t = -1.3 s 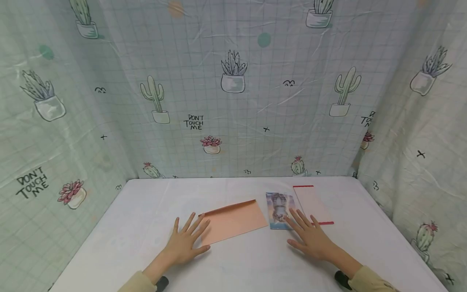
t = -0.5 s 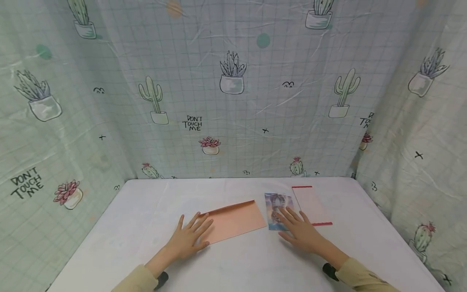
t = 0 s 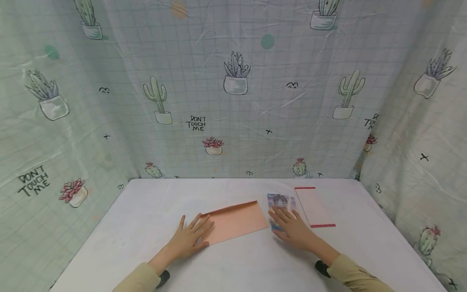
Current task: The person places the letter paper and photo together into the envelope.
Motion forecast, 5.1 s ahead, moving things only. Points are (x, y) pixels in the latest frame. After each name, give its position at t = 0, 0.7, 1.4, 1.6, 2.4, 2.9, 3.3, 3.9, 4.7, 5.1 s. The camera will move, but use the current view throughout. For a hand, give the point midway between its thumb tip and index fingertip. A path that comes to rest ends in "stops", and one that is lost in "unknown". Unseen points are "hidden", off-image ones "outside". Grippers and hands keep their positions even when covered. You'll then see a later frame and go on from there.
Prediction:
right hand: (270, 222) (262, 222) (254, 221) (251, 221) (247, 215) (246, 212) (246, 210) stops

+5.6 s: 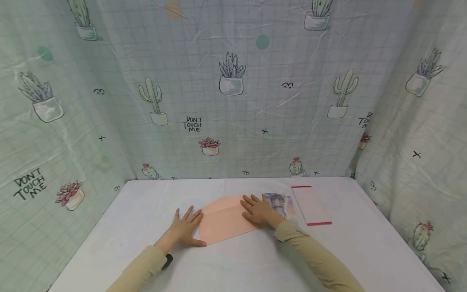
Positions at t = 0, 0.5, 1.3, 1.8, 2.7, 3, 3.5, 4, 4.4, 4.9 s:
cat photo: (280, 211) (280, 211) (280, 211) (281, 212) (281, 213) (281, 212) (280, 213) (279, 210) (278, 203) (273, 191)
right hand: (241, 208) (255, 204) (273, 199) (273, 201) (273, 200) (273, 201) (276, 197) (276, 188) (280, 183) (286, 178)

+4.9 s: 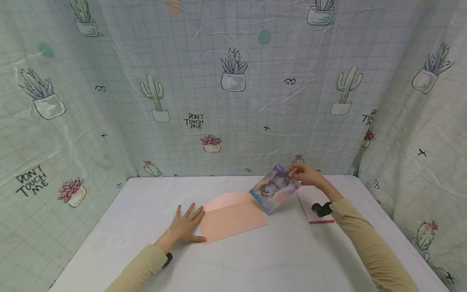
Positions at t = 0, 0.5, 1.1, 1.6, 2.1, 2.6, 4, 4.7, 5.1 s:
cat photo: (275, 189) (265, 184) (255, 185) (249, 188) (245, 189) (240, 192) (229, 197) (231, 201) (232, 204)
right hand: (288, 175) (281, 176) (270, 175) (264, 177) (260, 179) (254, 180) (244, 185) (245, 190) (246, 189)

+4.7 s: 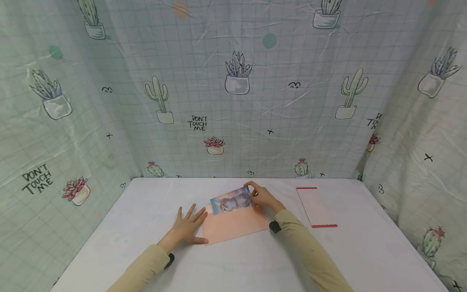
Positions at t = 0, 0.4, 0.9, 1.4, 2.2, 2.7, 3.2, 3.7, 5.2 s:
cat photo: (233, 204) (234, 207) (234, 209) (234, 212) (234, 217) (235, 218) (234, 218) (234, 217) (231, 212)
right hand: (247, 193) (248, 192) (247, 195) (246, 197) (244, 204) (238, 207) (236, 208) (229, 210) (227, 217)

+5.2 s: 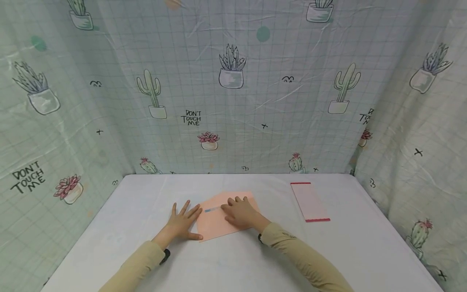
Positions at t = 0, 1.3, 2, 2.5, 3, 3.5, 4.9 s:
right hand: (221, 213) (265, 206) (289, 188) (294, 188) (292, 190) (292, 190) (295, 188)

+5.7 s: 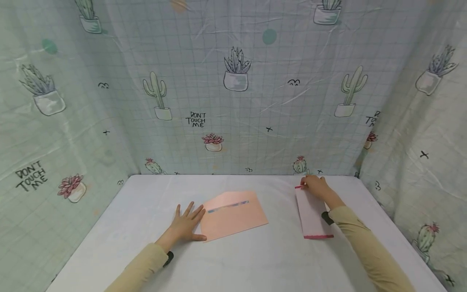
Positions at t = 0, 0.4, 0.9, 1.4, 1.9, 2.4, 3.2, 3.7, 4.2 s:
red-edged letter paper: (313, 212) (313, 205) (305, 196) (295, 189) (275, 179) (265, 179) (262, 186) (253, 187) (248, 189)
right hand: (301, 187) (303, 181) (308, 174) (306, 169) (293, 164) (283, 166) (280, 173) (270, 173) (264, 174)

